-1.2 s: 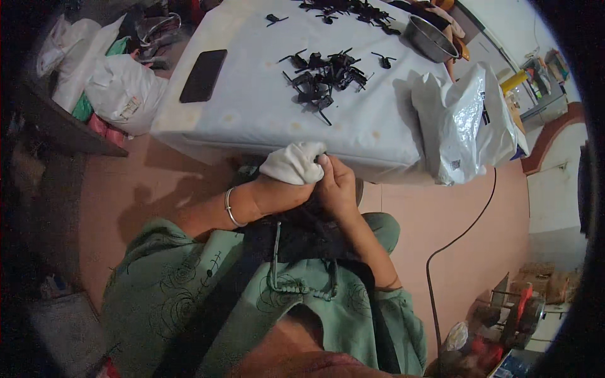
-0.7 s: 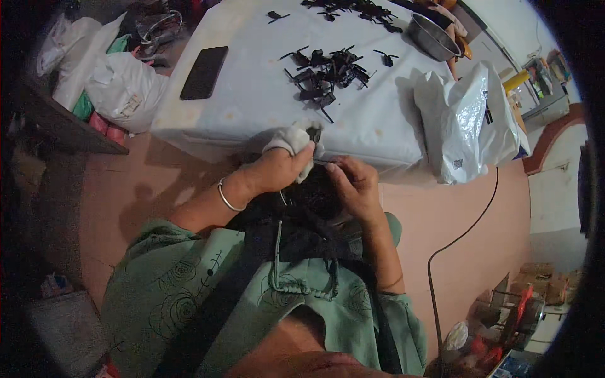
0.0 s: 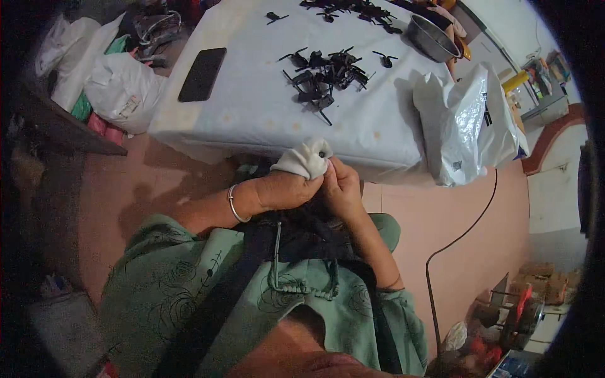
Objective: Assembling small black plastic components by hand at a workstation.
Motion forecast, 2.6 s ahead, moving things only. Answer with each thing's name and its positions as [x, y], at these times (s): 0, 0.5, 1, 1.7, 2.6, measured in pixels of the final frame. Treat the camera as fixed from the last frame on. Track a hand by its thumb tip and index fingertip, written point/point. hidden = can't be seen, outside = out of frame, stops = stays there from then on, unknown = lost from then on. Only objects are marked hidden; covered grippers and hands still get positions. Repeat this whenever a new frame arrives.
small black plastic component: [322, 155] [318, 154] [315, 155] [314, 155] [334, 122]
left hand: [323, 171]/[327, 165] [315, 167]/[325, 152] [317, 170]/[319, 165] [316, 169]/[317, 167] [322, 139]/[327, 149]
right hand: [322, 161]/[314, 167] [320, 161]/[322, 165] [316, 160]/[313, 170] [315, 161]/[311, 172] [348, 139]/[348, 140]

